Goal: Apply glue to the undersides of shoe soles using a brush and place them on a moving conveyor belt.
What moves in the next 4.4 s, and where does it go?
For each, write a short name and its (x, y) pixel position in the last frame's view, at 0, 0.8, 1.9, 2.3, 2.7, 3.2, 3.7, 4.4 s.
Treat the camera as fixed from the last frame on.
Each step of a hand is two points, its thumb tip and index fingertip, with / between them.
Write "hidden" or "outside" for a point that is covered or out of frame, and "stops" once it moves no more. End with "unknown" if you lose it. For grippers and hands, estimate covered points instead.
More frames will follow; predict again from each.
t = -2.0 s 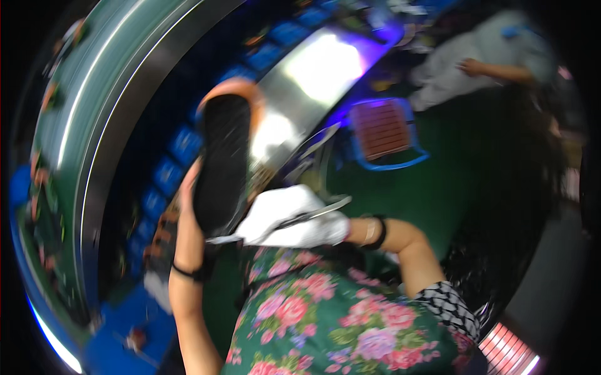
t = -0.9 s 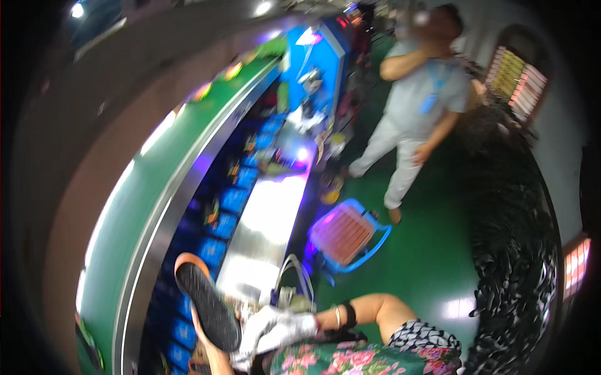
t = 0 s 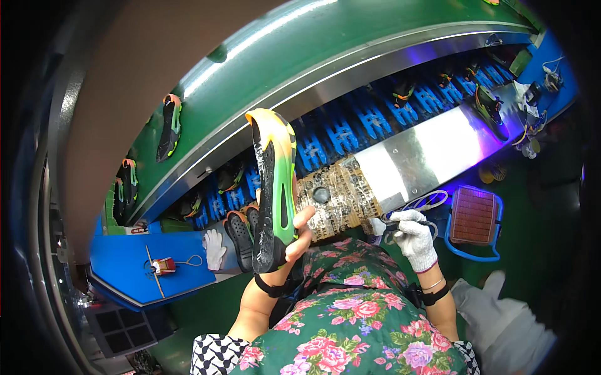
black shoe sole with orange and green trim: (274, 190) (309, 138) (331, 34) (322, 35) (313, 32) (336, 28) (325, 27) (312, 29)
glue brush with hose: (393, 224) (391, 220) (388, 222) (376, 216) (366, 212) (370, 215) stops
left hand: (264, 194)/(289, 178) (219, 174)/(307, 144) (299, 65)/(261, 39) (280, 64)/(256, 38) (269, 62)/(249, 39) (297, 64)/(264, 38) (297, 64)/(254, 45) (292, 60)/(244, 51)
right hand: (403, 226)/(402, 217) (400, 222)/(397, 215) (393, 223)/(390, 217) (377, 217)/(376, 211) (365, 213)/(363, 208) (371, 214)/(369, 210) stops

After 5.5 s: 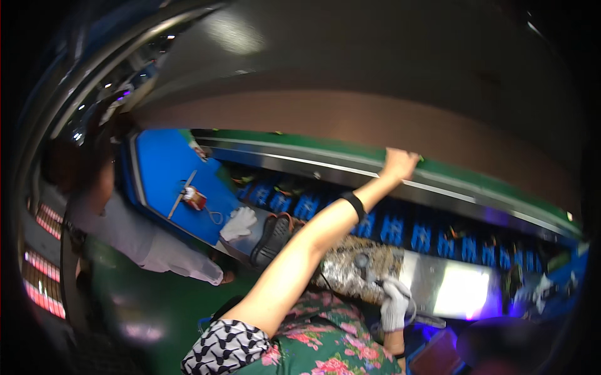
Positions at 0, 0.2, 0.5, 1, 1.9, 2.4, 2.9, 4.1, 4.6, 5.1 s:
glue brush with hose: (383, 285) (383, 282) (386, 282) (390, 281) (402, 291) (402, 289) (404, 288) (396, 281) stops
left hand: (416, 157)/(414, 143) (408, 155)/(406, 140) (385, 131)/(377, 125) (367, 128)/(364, 138) (376, 124)/(374, 129) (374, 129)/(366, 120) (380, 128)/(378, 128) (374, 126)/(372, 126) (370, 129)/(366, 119) (361, 124)/(365, 122)
right hand: (387, 288)/(388, 278) (384, 282)/(385, 275) (388, 283)/(390, 277) (393, 281)/(396, 276) (406, 292)/(409, 286) (406, 290)/(409, 284) (406, 289)/(410, 283) (399, 282)/(402, 276) (393, 279)/(394, 272) (396, 280)/(396, 273)

